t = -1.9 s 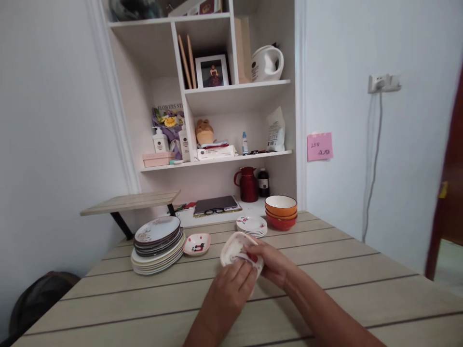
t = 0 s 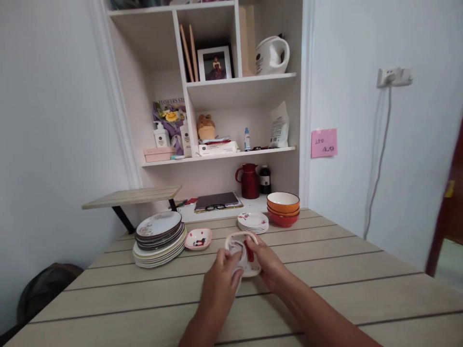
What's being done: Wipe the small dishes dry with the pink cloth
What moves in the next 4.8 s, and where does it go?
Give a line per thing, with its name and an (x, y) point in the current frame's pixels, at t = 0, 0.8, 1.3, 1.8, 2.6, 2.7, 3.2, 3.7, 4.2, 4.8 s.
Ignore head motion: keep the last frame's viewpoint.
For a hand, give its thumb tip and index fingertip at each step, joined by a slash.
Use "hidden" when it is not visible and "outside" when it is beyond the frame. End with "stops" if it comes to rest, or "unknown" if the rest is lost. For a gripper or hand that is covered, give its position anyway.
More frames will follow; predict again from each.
small square cream dish with red pattern: (243, 254) (234, 265) (239, 255) (238, 257) (233, 262) (235, 262) (233, 264) stops
left hand: (235, 271)/(242, 256) (228, 266)/(234, 260) (237, 266)/(238, 251) (229, 266)/(241, 252) (219, 267)/(229, 250) (224, 272)/(235, 258) (221, 267)/(230, 254) (223, 266)/(230, 253) (230, 270)/(240, 261) (236, 272)/(244, 270)
right hand: (242, 236)/(240, 235) (233, 244)/(230, 246) (241, 238)/(239, 237) (239, 238)/(238, 238) (233, 243)/(230, 245) (236, 242)/(234, 244) (232, 246)/(231, 247) stops

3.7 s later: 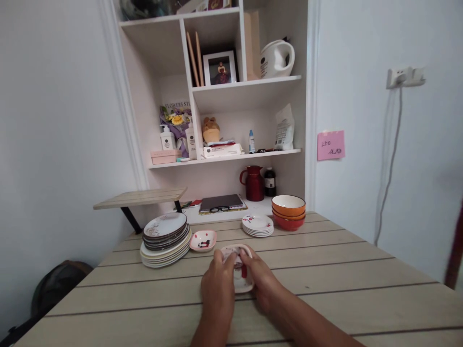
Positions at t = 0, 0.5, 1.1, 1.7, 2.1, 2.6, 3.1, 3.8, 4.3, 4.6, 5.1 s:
left hand: (229, 268)/(235, 255) (235, 273)/(245, 263) (242, 275)/(249, 272) (241, 276)/(248, 270) (223, 266)/(229, 254) (238, 273)/(247, 267) (234, 274)/(242, 264) (230, 270)/(237, 262) (226, 267)/(232, 255) (228, 270)/(235, 262) (226, 265)/(232, 254)

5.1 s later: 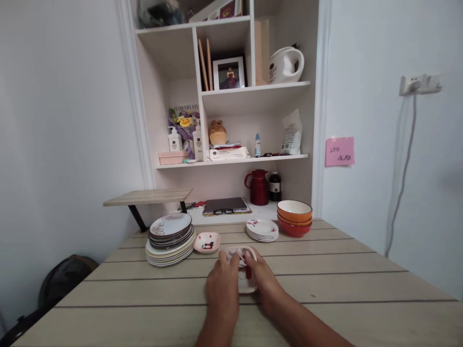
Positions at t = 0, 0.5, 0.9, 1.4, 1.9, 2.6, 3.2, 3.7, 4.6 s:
pale pink cloth: (237, 258) (241, 264) (236, 258) (241, 265) (238, 262) (243, 268) (209, 254) (222, 263) (205, 247)
left hand: (230, 267)/(236, 256) (239, 278)/(248, 275) (229, 268)/(236, 259) (236, 278)/(244, 272) (228, 266)/(233, 258) (246, 281)/(247, 266) (209, 266)/(215, 257) (221, 277)/(229, 269) (208, 249)/(205, 243)

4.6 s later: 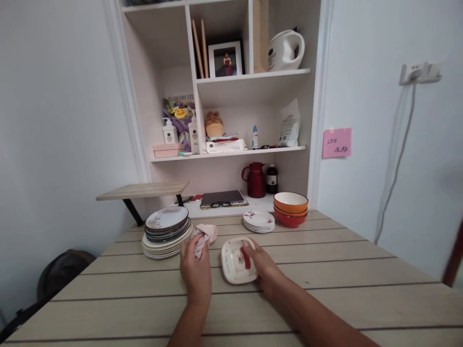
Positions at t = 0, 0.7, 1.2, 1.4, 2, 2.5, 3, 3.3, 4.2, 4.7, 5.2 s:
pale pink cloth: (202, 239) (237, 255) (233, 251) (235, 253) (223, 242) (235, 251) (238, 251) (234, 252) (236, 258) (228, 263) (225, 285)
left hand: (205, 241)/(201, 235) (235, 269)/(242, 258) (225, 264)/(235, 251) (227, 267)/(236, 256) (220, 257)/(226, 243) (229, 263)/(234, 259) (244, 268)/(249, 254) (226, 261)/(233, 252) (232, 265)/(237, 259) (215, 256)/(219, 251) (216, 262)/(220, 258)

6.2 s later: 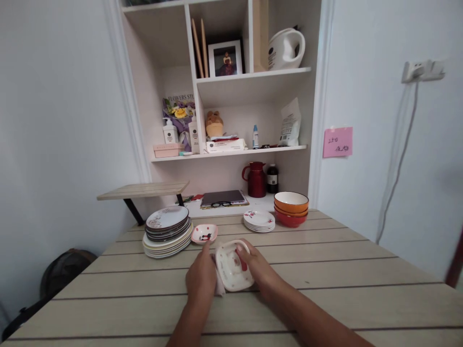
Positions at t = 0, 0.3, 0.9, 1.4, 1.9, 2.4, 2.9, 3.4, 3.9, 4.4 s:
pale pink cloth: (218, 277) (209, 261) (214, 268) (224, 290) (207, 261) (220, 285) (225, 290) (208, 261) (224, 292) (218, 277)
left hand: (207, 257)/(209, 244) (199, 256)/(204, 257) (203, 256)/(205, 246) (219, 261)/(224, 260) (195, 255)/(201, 253) (210, 257)/(216, 252) (214, 259)/(220, 257) (194, 254)/(200, 250) (217, 261)/(223, 257) unknown

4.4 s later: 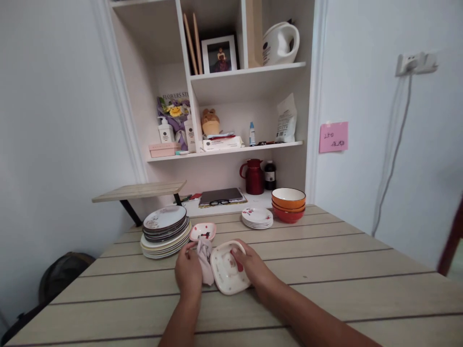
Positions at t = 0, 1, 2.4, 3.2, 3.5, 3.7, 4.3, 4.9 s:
pale pink cloth: (218, 275) (207, 251) (220, 294) (222, 294) (210, 254) (208, 264) (222, 293) (208, 264)

